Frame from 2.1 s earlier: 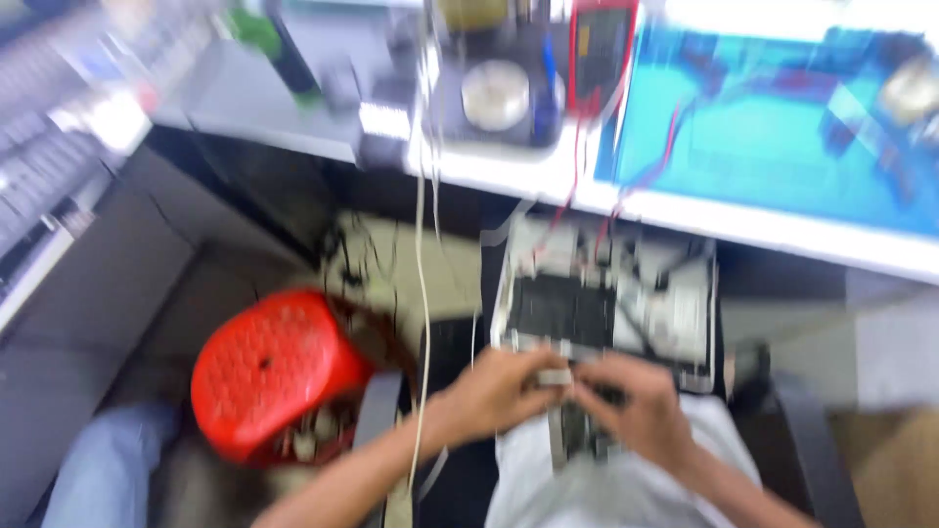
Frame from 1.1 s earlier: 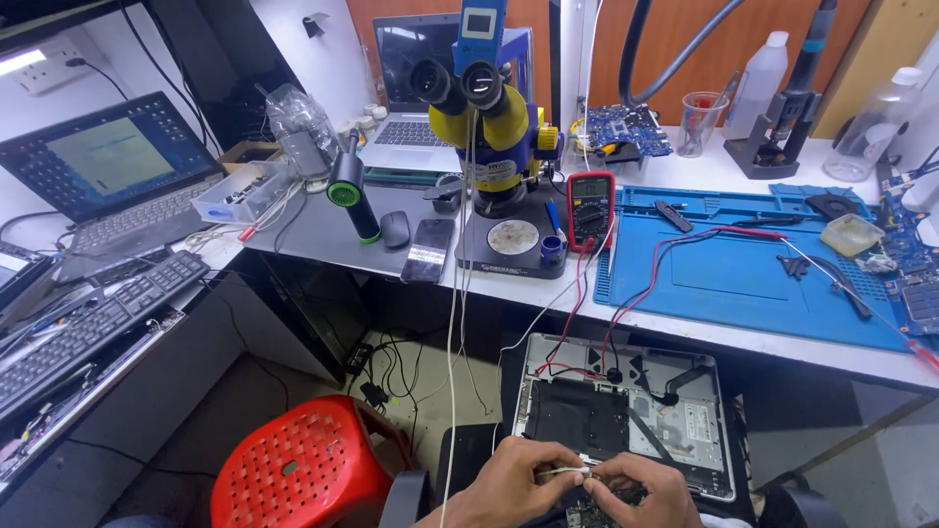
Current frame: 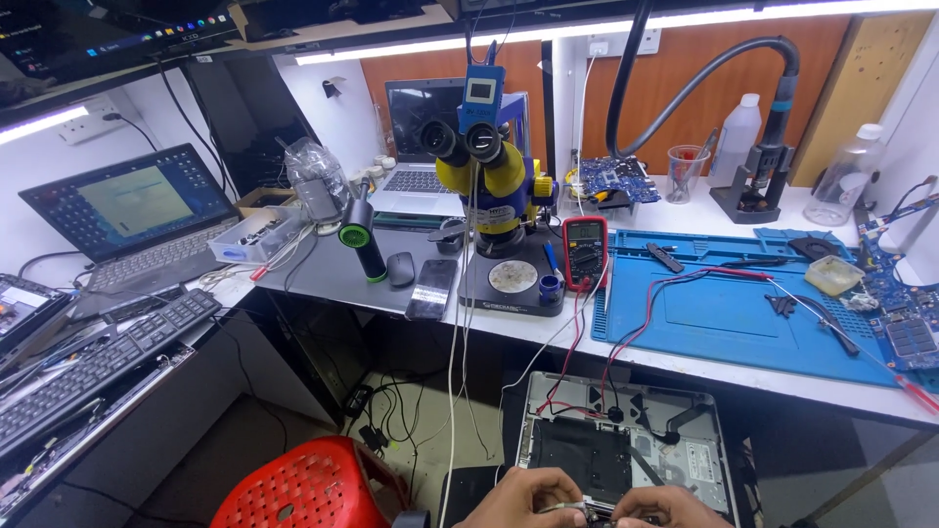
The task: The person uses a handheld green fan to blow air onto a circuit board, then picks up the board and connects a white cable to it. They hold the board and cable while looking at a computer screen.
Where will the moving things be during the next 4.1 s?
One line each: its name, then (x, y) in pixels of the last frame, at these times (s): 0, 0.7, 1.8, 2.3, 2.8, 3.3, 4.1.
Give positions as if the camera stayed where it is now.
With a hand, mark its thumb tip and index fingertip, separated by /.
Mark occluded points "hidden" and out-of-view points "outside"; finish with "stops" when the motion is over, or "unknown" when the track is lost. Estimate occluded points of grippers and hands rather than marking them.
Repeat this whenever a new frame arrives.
small black circuit board: (610, 519) hidden outside stops
white charging cable: (499, 472) (503, 466) outside outside outside outside outside
left hand: (586, 511)/(587, 504) (590, 510)/(592, 503) (577, 502)/(593, 492) (577, 491)/(587, 486) (573, 492)/(587, 484) (576, 500)/(589, 495) (580, 501)/(590, 493)
right hand: (619, 517)/(608, 517) (579, 510)/(584, 525) outside/(591, 527) outside outside stops

